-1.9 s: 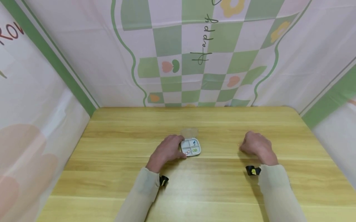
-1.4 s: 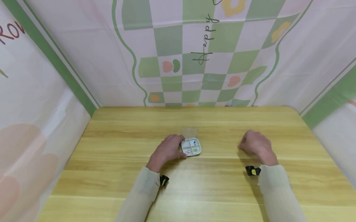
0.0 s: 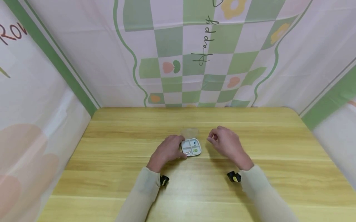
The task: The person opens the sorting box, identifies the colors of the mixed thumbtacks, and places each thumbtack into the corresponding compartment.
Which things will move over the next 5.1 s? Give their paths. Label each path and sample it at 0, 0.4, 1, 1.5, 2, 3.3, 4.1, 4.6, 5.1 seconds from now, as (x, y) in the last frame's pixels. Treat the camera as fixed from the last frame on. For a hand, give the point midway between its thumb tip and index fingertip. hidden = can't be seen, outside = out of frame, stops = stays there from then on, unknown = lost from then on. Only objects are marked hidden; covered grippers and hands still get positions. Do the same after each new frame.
yellow thumbtack: (207, 139) (198, 140) (190, 142) (187, 143) stops
right hand: (216, 140) (206, 141) (198, 143) (195, 143) (195, 143) (218, 136) (238, 136) (246, 141) (248, 146)

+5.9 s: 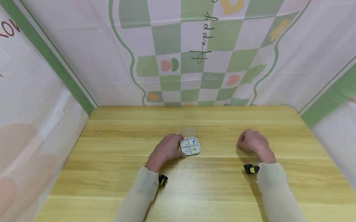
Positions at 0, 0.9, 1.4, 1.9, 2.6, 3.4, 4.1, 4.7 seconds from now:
yellow thumbtack: (237, 146) (236, 145) (233, 143) (229, 140) (219, 140) (202, 140) (190, 141) (188, 142)
right hand: (245, 146) (245, 145) (243, 142) (237, 140) (227, 140) (210, 140) (198, 143) (196, 143)

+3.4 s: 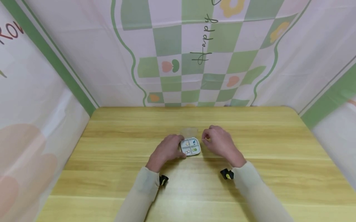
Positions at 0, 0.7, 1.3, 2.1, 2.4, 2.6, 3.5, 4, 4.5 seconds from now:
yellow thumbtack: (202, 140) (191, 141) (188, 142) stops
right hand: (210, 141) (199, 143) (196, 143) stops

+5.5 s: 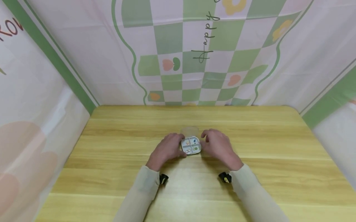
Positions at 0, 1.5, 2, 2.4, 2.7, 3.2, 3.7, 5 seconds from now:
right hand: (208, 141) (205, 130) (200, 133) (202, 140) (201, 145) stops

